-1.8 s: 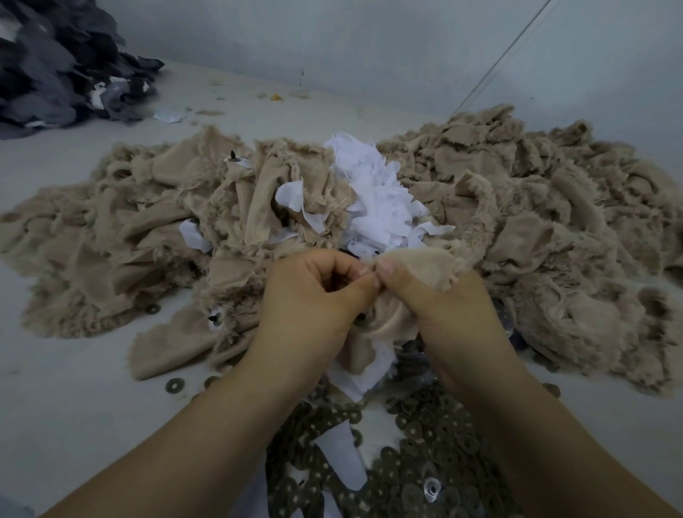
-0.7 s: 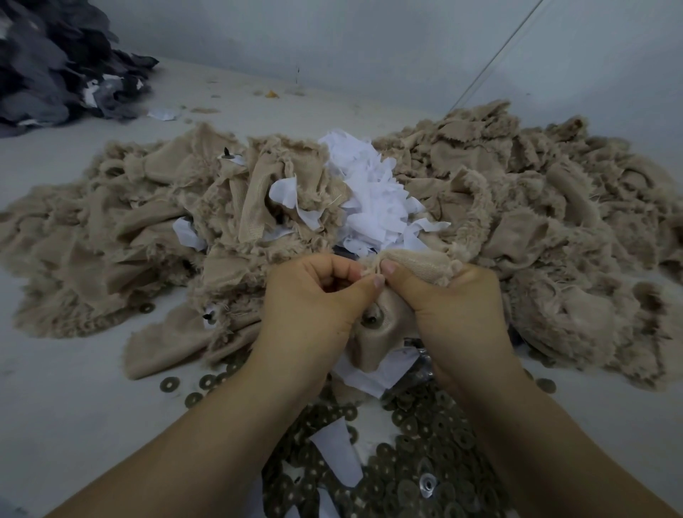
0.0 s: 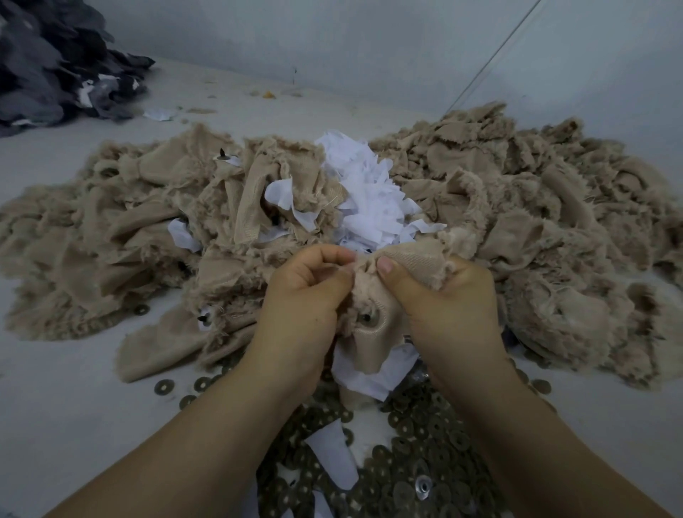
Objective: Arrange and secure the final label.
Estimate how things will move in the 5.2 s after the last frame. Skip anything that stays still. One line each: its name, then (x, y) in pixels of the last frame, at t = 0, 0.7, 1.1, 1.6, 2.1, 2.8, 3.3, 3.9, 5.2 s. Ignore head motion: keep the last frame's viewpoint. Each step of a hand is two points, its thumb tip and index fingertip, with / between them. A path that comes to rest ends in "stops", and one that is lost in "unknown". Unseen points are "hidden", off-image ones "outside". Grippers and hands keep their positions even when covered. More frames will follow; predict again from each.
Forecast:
left hand: (349, 269)/(362, 261) (377, 258)/(366, 286) (360, 263)/(365, 273) (364, 267)/(366, 277) (381, 281)/(373, 282) (357, 276)/(361, 276) (375, 280)/(379, 273) (367, 276)/(371, 273) (369, 281)/(377, 265)
right hand: (384, 259)/(384, 264) (381, 261)/(379, 276) (389, 251)/(389, 282) (375, 269)/(374, 274) (367, 269)/(372, 270) (378, 268)/(377, 277) (380, 265)/(383, 293) (380, 261)/(390, 288) (385, 263)/(390, 292)

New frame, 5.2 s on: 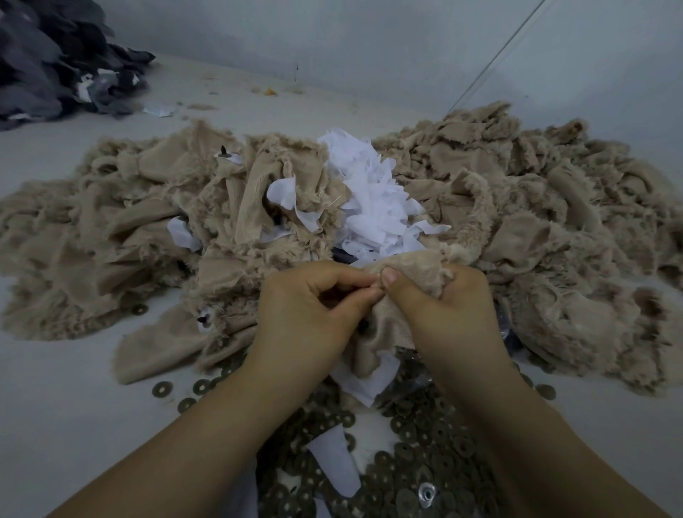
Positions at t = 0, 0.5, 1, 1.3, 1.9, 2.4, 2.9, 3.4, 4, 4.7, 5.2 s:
tan plush fabric piece with toy eye: (393, 305) (393, 317) (391, 310) (393, 311) (390, 310) (396, 322) (387, 323) (391, 324) (393, 320) (399, 322) (382, 333)
white fabric label: (367, 380) (370, 385) (366, 380) (366, 378) (374, 381) (375, 376) (353, 374) (358, 372) (361, 374) (379, 353) (363, 309)
left hand: (373, 284)/(383, 268) (382, 291)/(369, 268) (379, 277)/(370, 282) (369, 280)/(376, 270) (352, 297)/(356, 311) (367, 291)/(374, 289) (378, 300)/(373, 283) (367, 283)/(375, 277) (368, 282)/(372, 277) (385, 339)/(381, 346) (364, 285)/(364, 291)
right hand: (390, 265)/(394, 295) (378, 281)/(378, 284) (385, 274)/(381, 279) (382, 273)/(391, 284) (373, 295)/(398, 317) (380, 285)/(395, 306) (373, 291)/(359, 290) (374, 288)/(374, 288) (385, 284)/(396, 292) (384, 287)/(403, 304) (372, 284)/(387, 299)

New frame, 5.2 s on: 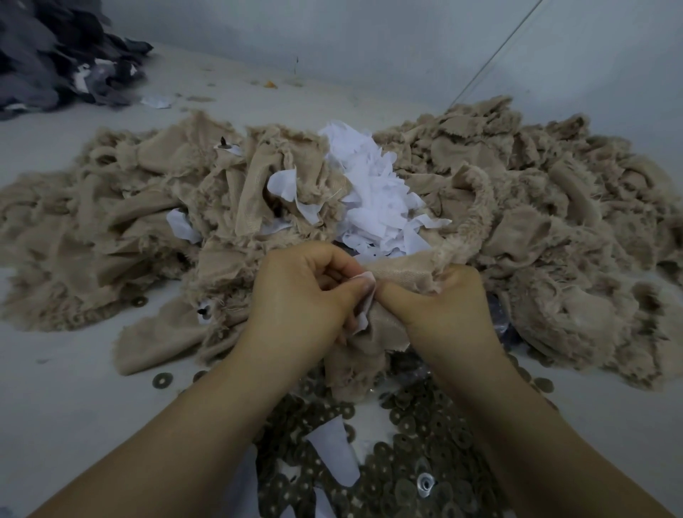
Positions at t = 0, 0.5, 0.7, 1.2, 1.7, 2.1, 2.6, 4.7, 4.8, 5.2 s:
tan plush fabric piece with toy eye: (382, 325) (386, 325) (388, 327) (386, 328) (390, 326) (383, 324) (387, 323) (309, 367) stops
white fabric label: (364, 301) (366, 306) (369, 310) (369, 304) (376, 315) (361, 320) (366, 299) (311, 346) (310, 343) (320, 336)
left hand: (365, 277)/(364, 283) (368, 275)/(363, 280) (369, 285)/(362, 286) (360, 279)/(357, 280) (368, 278)/(380, 278) (363, 285)/(366, 286) (370, 275)/(367, 259) (317, 314)/(331, 305) (318, 311)/(331, 301) (323, 310)/(338, 298)
right hand: (372, 276)/(387, 292) (367, 263)/(374, 285) (370, 273)/(378, 291) (378, 269)/(376, 288) (377, 268)/(390, 301) (371, 270)/(378, 290) (380, 265)/(374, 267) (343, 413)/(333, 402) unknown

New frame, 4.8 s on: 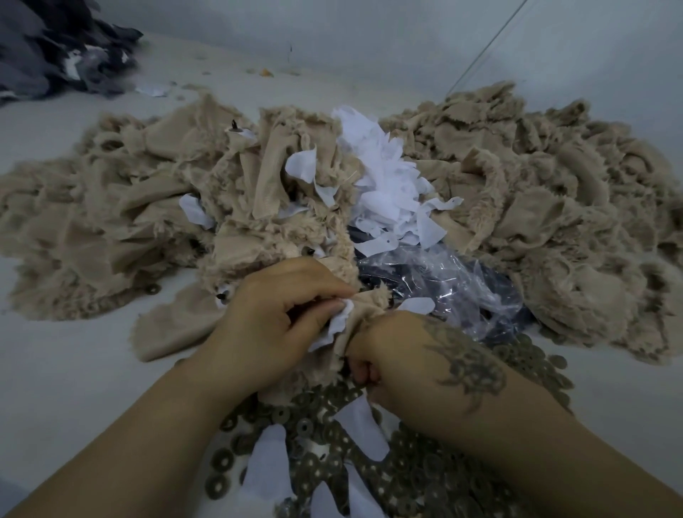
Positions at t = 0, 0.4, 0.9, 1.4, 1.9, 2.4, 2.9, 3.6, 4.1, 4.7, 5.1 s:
tan plush fabric piece with toy eye: (331, 347) (334, 343) (341, 330) (353, 352) (353, 349) (347, 351) (344, 355) (343, 352) (355, 332) (374, 313) (374, 230)
white fabric label: (334, 324) (349, 318) (340, 309) (355, 329) (349, 318) (354, 316) (355, 319) (351, 319) (369, 277) (390, 267) (371, 169)
left hand: (341, 292)/(352, 282) (346, 291)/(360, 279) (338, 278)/(351, 268) (359, 305)/(355, 293) (355, 293)/(357, 271) (348, 290)/(352, 282) (352, 290)/(355, 287) (346, 284)/(335, 298) (370, 297)/(345, 282) (379, 283)/(403, 243) (354, 189)/(377, 154)

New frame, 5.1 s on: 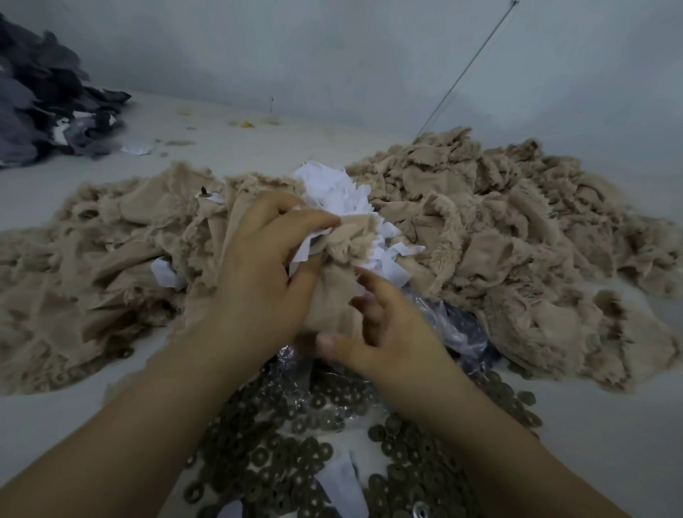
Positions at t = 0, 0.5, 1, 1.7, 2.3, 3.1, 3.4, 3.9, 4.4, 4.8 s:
tan plush fabric piece with toy eye: (336, 283) (299, 278) (258, 224) stops
white fabric label: (309, 246) (265, 223) (257, 234) stops
tan plush fabric piece: hidden (419, 273) (419, 273) (420, 259) (371, 308) (383, 312) (380, 313) (380, 316) (381, 319) (386, 316)
left hand: (311, 249)/(329, 218) (296, 277)/(305, 265) (363, 311)/(337, 300) (326, 292)/(291, 315) (318, 322)/(339, 296) (386, 280)/(364, 290) (351, 263)/(351, 286) (351, 264)/(363, 295) (360, 264)/(369, 291) (381, 273)/(372, 295)
right hand: (314, 335)/(337, 271) (374, 308)/(368, 317) (416, 302)/(424, 256) (401, 272)/(424, 255) (405, 246)/(382, 270) (417, 266)/(374, 274) (370, 283)/(355, 278) (376, 281)/(346, 286) (367, 285)/(337, 294) (374, 284)/(339, 297)

